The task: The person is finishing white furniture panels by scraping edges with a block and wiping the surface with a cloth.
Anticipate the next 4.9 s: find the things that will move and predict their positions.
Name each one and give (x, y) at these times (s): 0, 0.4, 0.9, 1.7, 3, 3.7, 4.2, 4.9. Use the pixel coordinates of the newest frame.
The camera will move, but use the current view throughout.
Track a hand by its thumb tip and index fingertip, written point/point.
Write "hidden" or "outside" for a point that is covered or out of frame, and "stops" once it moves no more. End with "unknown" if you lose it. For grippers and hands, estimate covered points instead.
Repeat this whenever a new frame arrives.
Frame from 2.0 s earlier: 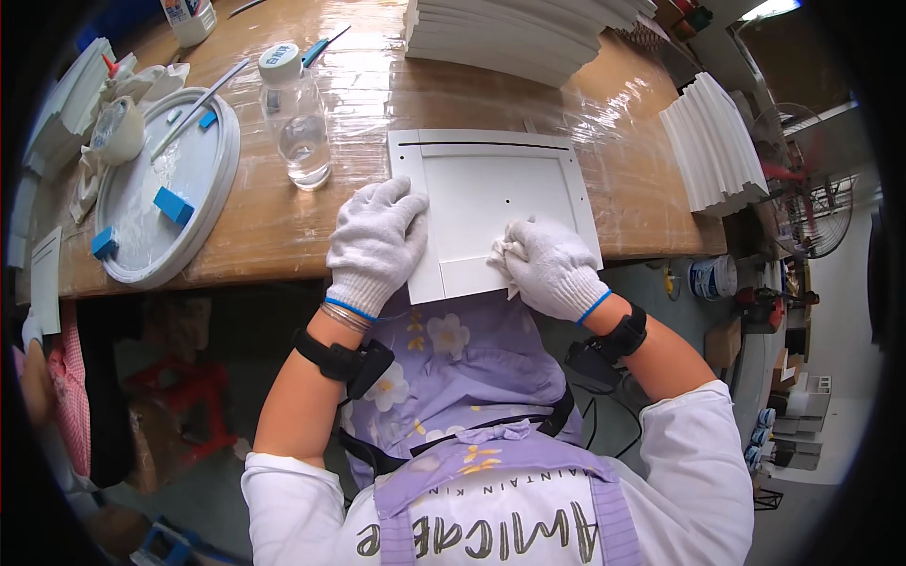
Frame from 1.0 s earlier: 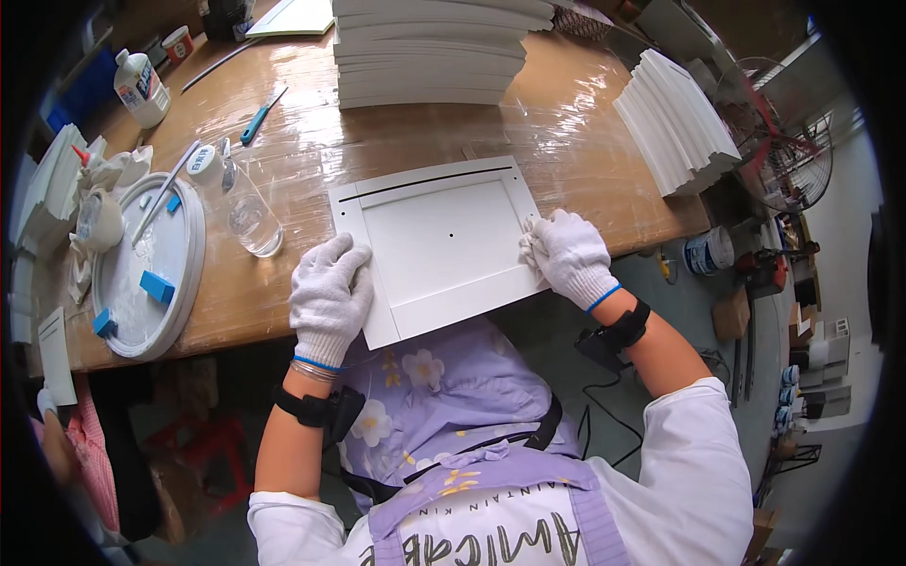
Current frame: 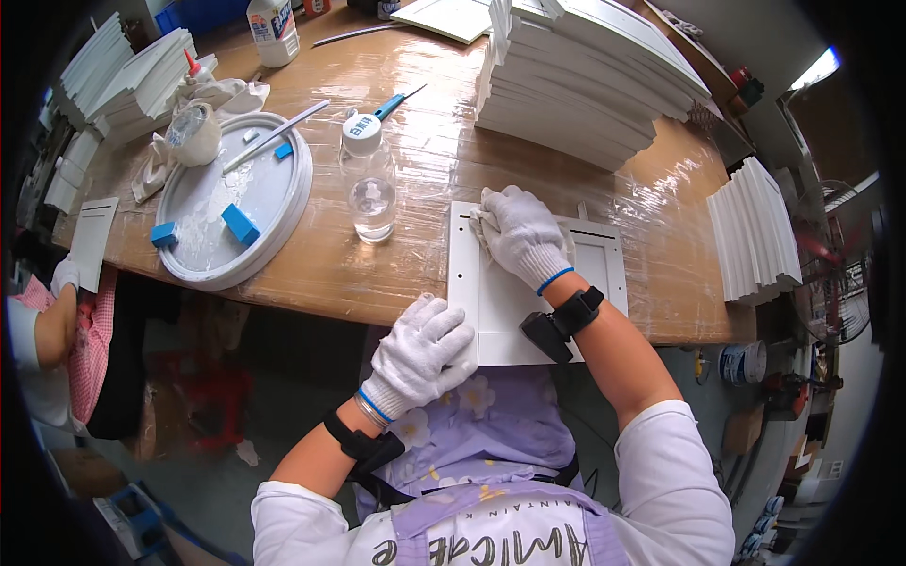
crumpled white cloth: (488, 224) (460, 260) (470, 251) (458, 291) (523, 303) (612, 292) (658, 252) (679, 257)
left hand: (462, 350)/(465, 333) (455, 358)/(463, 341) (453, 358)/(458, 345) (451, 329)/(458, 315) (435, 314)/(453, 247) (436, 331)/(452, 253) (319, 279)/(298, 258) (238, 243)/(218, 222)
right hand: (485, 219)/(489, 212) (459, 273)/(466, 266) (470, 260)/(479, 250) (470, 307)/(475, 304) (445, 336)/(449, 328) (604, 290)/(610, 281) (657, 260)/(660, 239) (654, 301)/(656, 284)

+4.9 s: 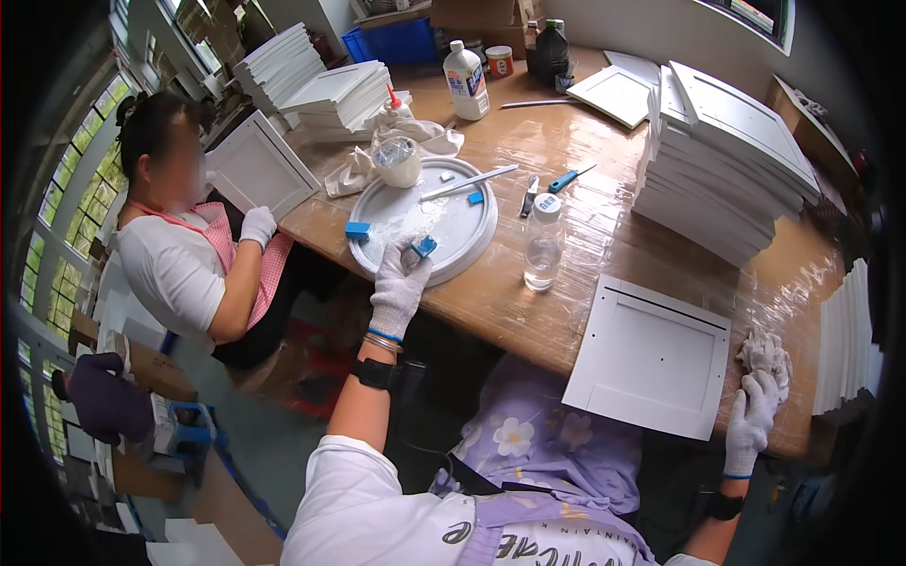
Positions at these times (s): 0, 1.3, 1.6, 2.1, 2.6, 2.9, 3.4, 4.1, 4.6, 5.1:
long blue block: (422, 249) (735, 362) (741, 340) (723, 330) (719, 330) (719, 327) (717, 329) (718, 330) (738, 340) (725, 355)
left hand: (429, 259)/(417, 238) (594, 333)/(606, 292) (595, 341)/(602, 308) stops
right hand: (744, 398)/(749, 382) (753, 358)/(736, 347) (754, 338)/(754, 320) (730, 339)/(729, 308) (724, 339)/(723, 310) (725, 339)/(723, 307) (723, 338)/(722, 309) (728, 340)/(724, 312) (749, 335)/(741, 330) (744, 338)/(729, 338)

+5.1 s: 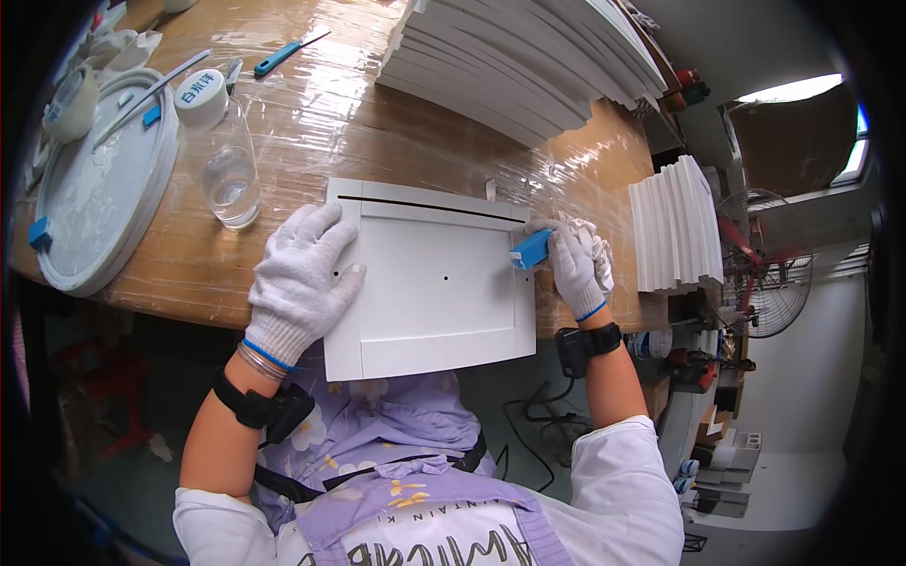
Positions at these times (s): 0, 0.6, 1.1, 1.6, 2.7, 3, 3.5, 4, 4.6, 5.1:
white panel with dark groove: (442, 280) (440, 279) (446, 281) (446, 281) (500, 291) (651, 265) (718, 225) stops
long blue block: (531, 250) (572, 261) (342, 317) (91, 200) (88, 222) stops
white framed panel: hidden hidden outside outside outside outside outside outside outside (624, 80)
left hand: (351, 269)/(346, 227) (350, 274)/(346, 239) (340, 347)/(324, 292) (103, 215)/(69, 189) (351, 346)/(356, 318) (495, 311)/(487, 283) (353, 268)/(355, 250) (349, 242)/(339, 224) (366, 247)/(360, 235) (364, 242)/(353, 209)
right hand: (556, 231)/(531, 229) (583, 246)/(539, 255) (411, 326)/(371, 386) (446, 367)/(419, 384) (555, 362)/(518, 355) (642, 363)/(629, 339) (727, 251)/(713, 244) (720, 237)/(723, 239) (566, 28)/(562, 14) (605, 127)/(602, 98)

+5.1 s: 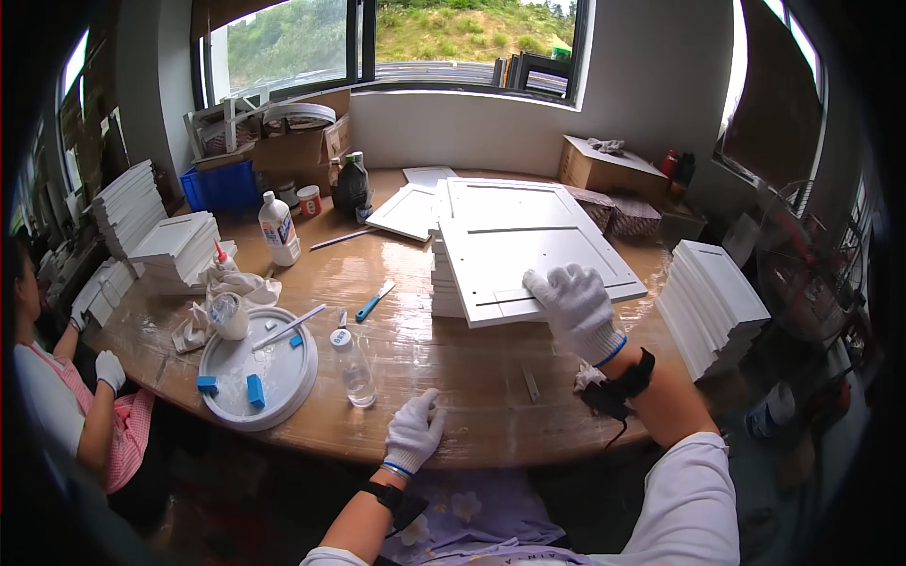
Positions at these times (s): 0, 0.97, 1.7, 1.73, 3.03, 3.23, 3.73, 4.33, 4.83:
crumpled white cloth: (590, 385) (590, 385) (582, 392) (570, 391) (612, 376) stops
white framed panel: (538, 262) (428, 468) (487, 442) (486, 442) (474, 437) (476, 435) (452, 447) (467, 450) (467, 457)
small metal scraper blade: (531, 382) (531, 382) (531, 382) (531, 382) hidden hidden (527, 361) (478, 486) (468, 501)
left hand: (444, 415)/(433, 396) (349, 493)/(364, 482) (411, 469)/(427, 466) (415, 472)/(429, 470) (408, 492)/(414, 476) (437, 484)/(446, 471) (392, 403)/(389, 385) (457, 360)/(467, 346) (463, 360)/(472, 341)
right hand: (545, 295)/(533, 280) (524, 389)/(528, 382) (589, 378)/(596, 367) (575, 381)/(580, 371) (524, 344)/(538, 341) (529, 348)/(535, 347) (543, 373)/(539, 369) (503, 493)/(495, 482) (497, 510)/(486, 496)

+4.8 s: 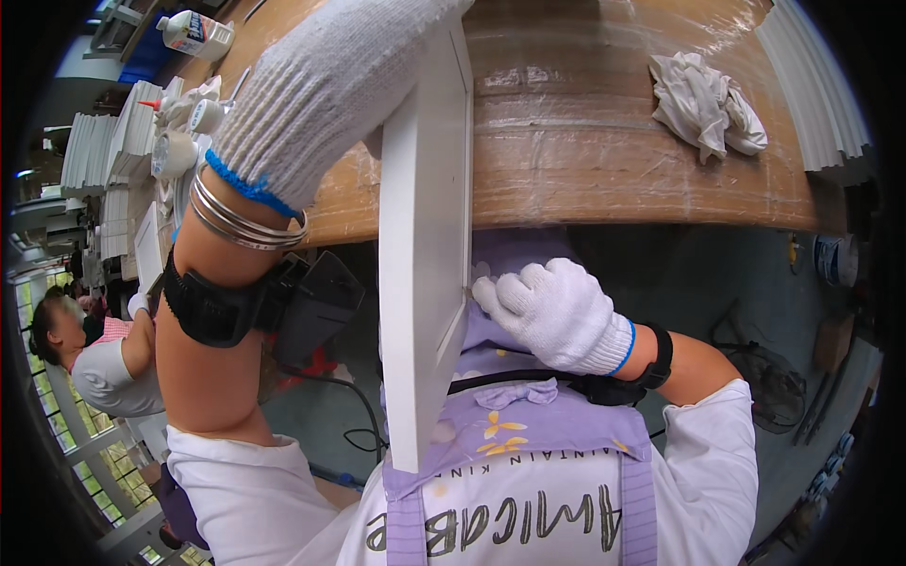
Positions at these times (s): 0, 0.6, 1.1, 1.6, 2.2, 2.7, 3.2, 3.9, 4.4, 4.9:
white framed panel: (436, 233) (434, 236) (434, 235) (431, 233) (429, 220) (434, 193) (426, 188) (389, 126) (376, 156) (501, 139)
small metal scraper blade: (470, 291) (471, 300) (469, 299) (468, 300) (471, 295) (477, 292) (501, 277) (567, 271) (498, 285) (656, 194)
left hand: (385, 53)/(417, 17) (374, 56)/(404, 14) (373, 57)/(402, 5) (383, 46)/outside (394, 42)/outside (421, 35)/(439, 3) (385, 32)/(406, 2) (290, 203)/(250, 138) (293, 248)/(265, 210) (332, 284)/(334, 229)
right hand: (513, 309)/(496, 286) (513, 314)/(493, 290) (513, 317)/(496, 293) (512, 319)/(491, 290) (510, 322)/(486, 290) (514, 311)/(487, 295) (523, 290)/(501, 281) (575, 278)/(564, 267) (512, 285)/(502, 276) (640, 197)/(625, 194)

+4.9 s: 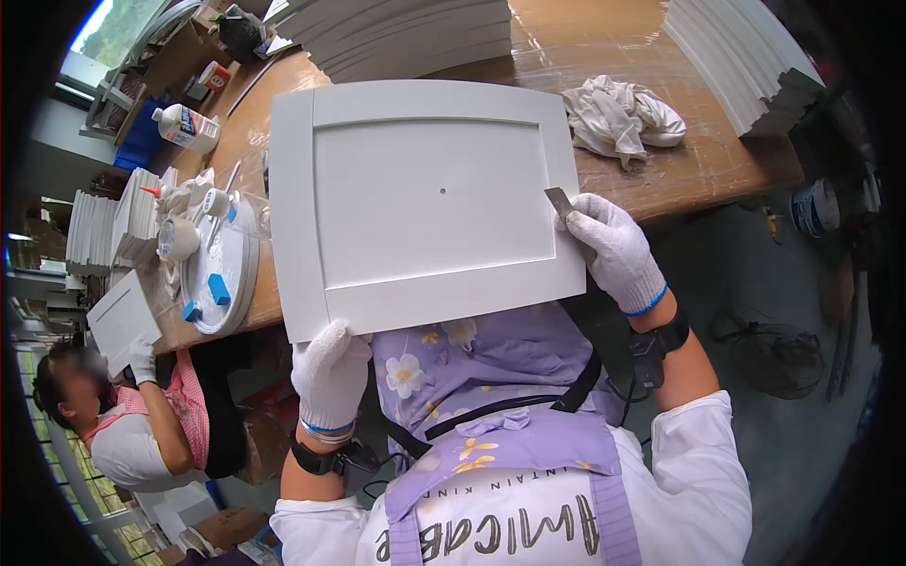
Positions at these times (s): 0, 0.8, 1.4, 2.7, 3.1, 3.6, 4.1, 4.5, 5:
white framed panel: (439, 195) (468, 222) (473, 223) (461, 226) (448, 217) stops
small metal scraper blade: (559, 202) (569, 213) (475, 303) (462, 306) (417, 276) (432, 330) (430, 331) (434, 326) (432, 334)
left hand: (326, 334)/(323, 291) (430, 319)/(442, 287) (432, 312)/(444, 283) (392, 307)/(437, 284) (352, 278)/(356, 267) (377, 232)/(365, 211) (373, 228)/(365, 210) unknown
right hand: (569, 214)/(557, 216) (589, 243)/(575, 215) (515, 313)/(493, 278) (494, 319)/(461, 299) (452, 274)/(418, 268) (463, 318)/(432, 315) (464, 330)/(429, 324) stops

